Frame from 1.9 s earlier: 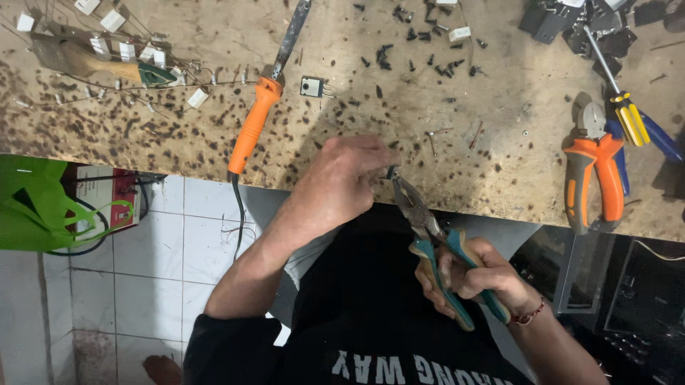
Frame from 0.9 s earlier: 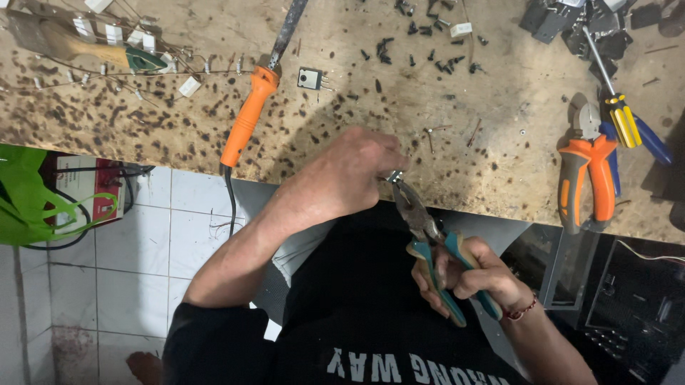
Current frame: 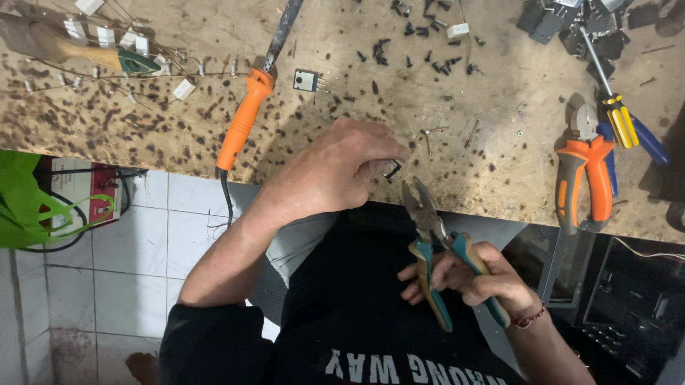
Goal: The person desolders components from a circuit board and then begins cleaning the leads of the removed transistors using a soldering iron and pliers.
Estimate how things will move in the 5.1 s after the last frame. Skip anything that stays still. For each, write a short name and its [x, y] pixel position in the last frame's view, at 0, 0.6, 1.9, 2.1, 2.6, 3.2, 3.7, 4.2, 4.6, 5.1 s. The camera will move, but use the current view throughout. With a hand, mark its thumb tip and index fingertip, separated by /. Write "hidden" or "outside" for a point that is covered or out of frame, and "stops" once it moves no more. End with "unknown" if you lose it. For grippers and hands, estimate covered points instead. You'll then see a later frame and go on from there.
teal and tan combination pliers: [438, 237] [431, 237] [459, 222] [486, 190] [558, 178] [544, 192] [528, 172] [441, 241] [439, 242] [436, 237]
black transistor with metal back: [392, 169] [393, 169] [407, 121] [410, 126] [472, 185] [466, 202] [451, 180] [408, 147] [403, 157] [407, 155]
left hand: [385, 164]/[410, 158] [388, 163]/[407, 160] [402, 118]/[417, 98] [404, 128]/[413, 113] [469, 183]/[480, 173] [458, 194]/[479, 180] [441, 170]/[462, 162] [411, 144]/[414, 118] [406, 154]/[424, 136] [409, 141]/[430, 148]
right hand: [459, 290]/[433, 284] [452, 295]/[434, 282] [464, 285]/[440, 273] [463, 224]/[496, 247] [479, 194]/[489, 168] [470, 203]/[471, 182] [482, 205]/[474, 180] [481, 274]/[432, 296] [480, 302]/[408, 261] [462, 297]/[421, 270]

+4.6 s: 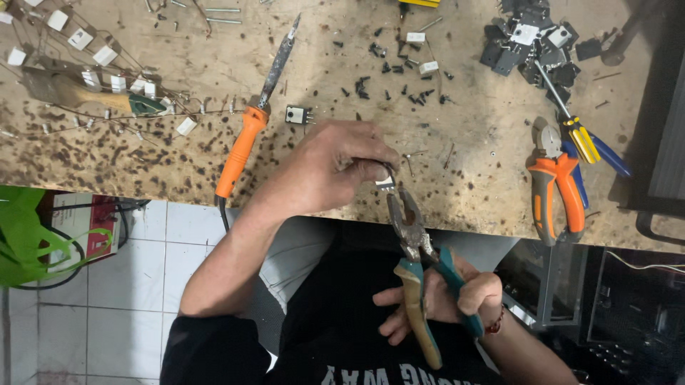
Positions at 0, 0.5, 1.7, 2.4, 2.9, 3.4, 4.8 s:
teal and tan combination pliers: [422, 257] [420, 252] [425, 253] [435, 256] [430, 246] [473, 233] [494, 238]
black transistor with metal back: [384, 180] [387, 178] [393, 173] [392, 162] [390, 162] [333, 126] [346, 118]
left hand: [387, 176]/[401, 160] [390, 165]/[407, 171] [399, 167]/[409, 160] [391, 153]/[399, 149] [391, 152]/[399, 149] [329, 120]/[342, 109] [439, 180]/[450, 129]
right hand: [463, 312]/[394, 275] [447, 309]/[408, 285] [459, 310]/[429, 303] [467, 313]/[411, 280] [466, 302]/[415, 272] [468, 293]/[446, 274] [476, 279]/[457, 263]

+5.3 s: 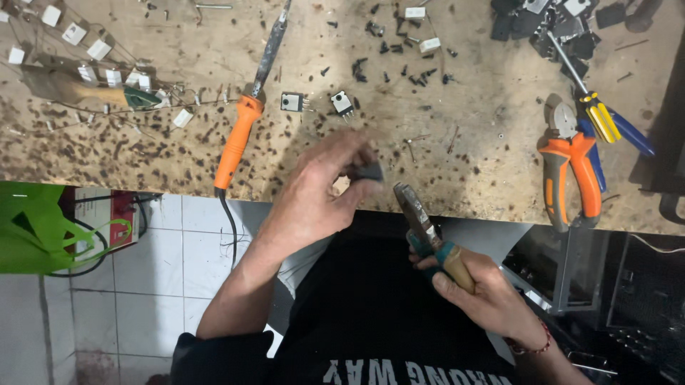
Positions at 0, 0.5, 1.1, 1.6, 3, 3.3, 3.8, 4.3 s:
teal and tan combination pliers: [430, 241] [424, 245] [422, 244] [427, 238] [433, 259] [429, 260] stops
black transistor with metal back: [369, 172] [377, 181] [391, 180] [395, 178] [396, 197] [389, 200] [387, 199] [389, 193]
left hand: [378, 186]/[383, 134] [364, 175]/[394, 170] [357, 179]/[361, 198] [382, 172]/[400, 191] [366, 181]/[396, 196] [362, 185]/[372, 204] [365, 192]/[371, 203] [370, 182]/[372, 197]
right hand: [433, 277]/[417, 268] [431, 281]/[409, 275] [430, 280]/[412, 279] [419, 269]/[426, 277] [468, 290]/[445, 310] [459, 291]/[440, 309] [451, 292]/[425, 305] [460, 289]/[435, 311]

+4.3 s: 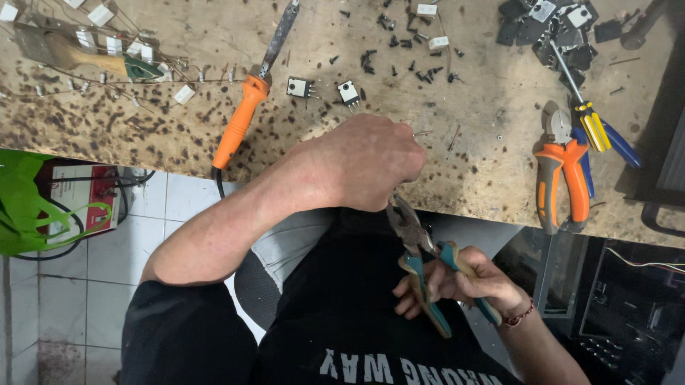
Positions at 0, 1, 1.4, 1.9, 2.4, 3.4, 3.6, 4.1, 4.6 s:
teal and tan combination pliers: [426, 253] [423, 242] [429, 240] [426, 239] [429, 241] [421, 238] [423, 231] [421, 237] [434, 235]
black transistor with metal back: [392, 181] [397, 168] [397, 173] [398, 173] [394, 172] [385, 171] [388, 169] [382, 175] [393, 160]
left hand: [373, 170]/[375, 184] [375, 162]/[377, 172] [374, 166]/[374, 179] [376, 170]/[375, 180] [368, 168]/[368, 176] [357, 167]/[362, 177] [361, 162]/[363, 174] [365, 177]/[372, 188] [384, 152]/[399, 167]
right hand: [458, 278]/[431, 300] [422, 276]/[415, 280] [442, 277]/[414, 276] [430, 272]/[424, 281] [434, 275]/[412, 264] [419, 268]/[413, 259] [421, 265]/[410, 254] [415, 263]/[429, 265] [438, 265]/[416, 259]

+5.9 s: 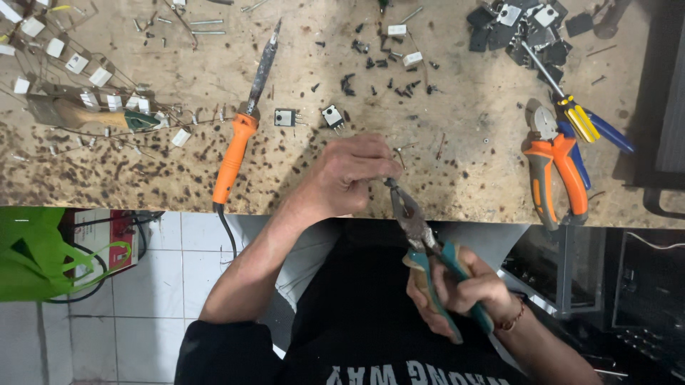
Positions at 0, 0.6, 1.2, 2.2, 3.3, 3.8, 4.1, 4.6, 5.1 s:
black transistor with metal back: [390, 181] [378, 170] [369, 187] [368, 192] [371, 184] [385, 176] [380, 178] [380, 175] [375, 163]
left hand: [364, 169]/[402, 175] [375, 163]/[390, 167] [366, 181]/[375, 195] [343, 190]/[349, 203] [345, 182]/[349, 195] [364, 173]/[389, 183] [358, 175]/[354, 180] [361, 173]/[365, 187] [353, 169]/[376, 177]
right hand: [450, 307]/[448, 299] [450, 297]/[423, 275] [445, 311]/[424, 293] [446, 296]/[435, 301] [450, 314]/[421, 303] [471, 307]/[405, 265] [458, 294]/[427, 299] [446, 301]/[428, 298] [444, 298]/[417, 291]

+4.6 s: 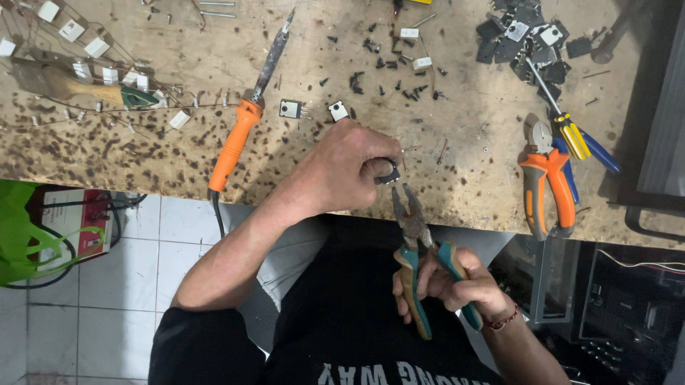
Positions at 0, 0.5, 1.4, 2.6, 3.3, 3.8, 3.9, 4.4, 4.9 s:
teal and tan combination pliers: [424, 246] [422, 241] [458, 236] [470, 236] [432, 257] [425, 260] [425, 261] [421, 265] [425, 258]
black transistor with metal back: [386, 172] [381, 161] [340, 119] [328, 114] stops
black transistor with metal back: hidden hidden hidden [426, 147] [383, 185] [386, 196] [383, 199] [373, 209] [387, 190]
left hand: [367, 169]/[370, 183] [358, 165]/[380, 175] [312, 118]/[319, 124] [426, 142]/[442, 130] [389, 180]/[403, 166] [363, 193]/[406, 186] [356, 195]/[400, 189] [347, 198]/[369, 211] [386, 180]/[402, 187]
right hand: [443, 301]/[425, 298] [441, 299]/[415, 291] [465, 289]/[444, 266] [476, 298]/[450, 268] [461, 319]/[429, 302] [451, 315]/[433, 307] [451, 318]/[441, 307] [449, 320]/[436, 307] [448, 319]/[420, 294]

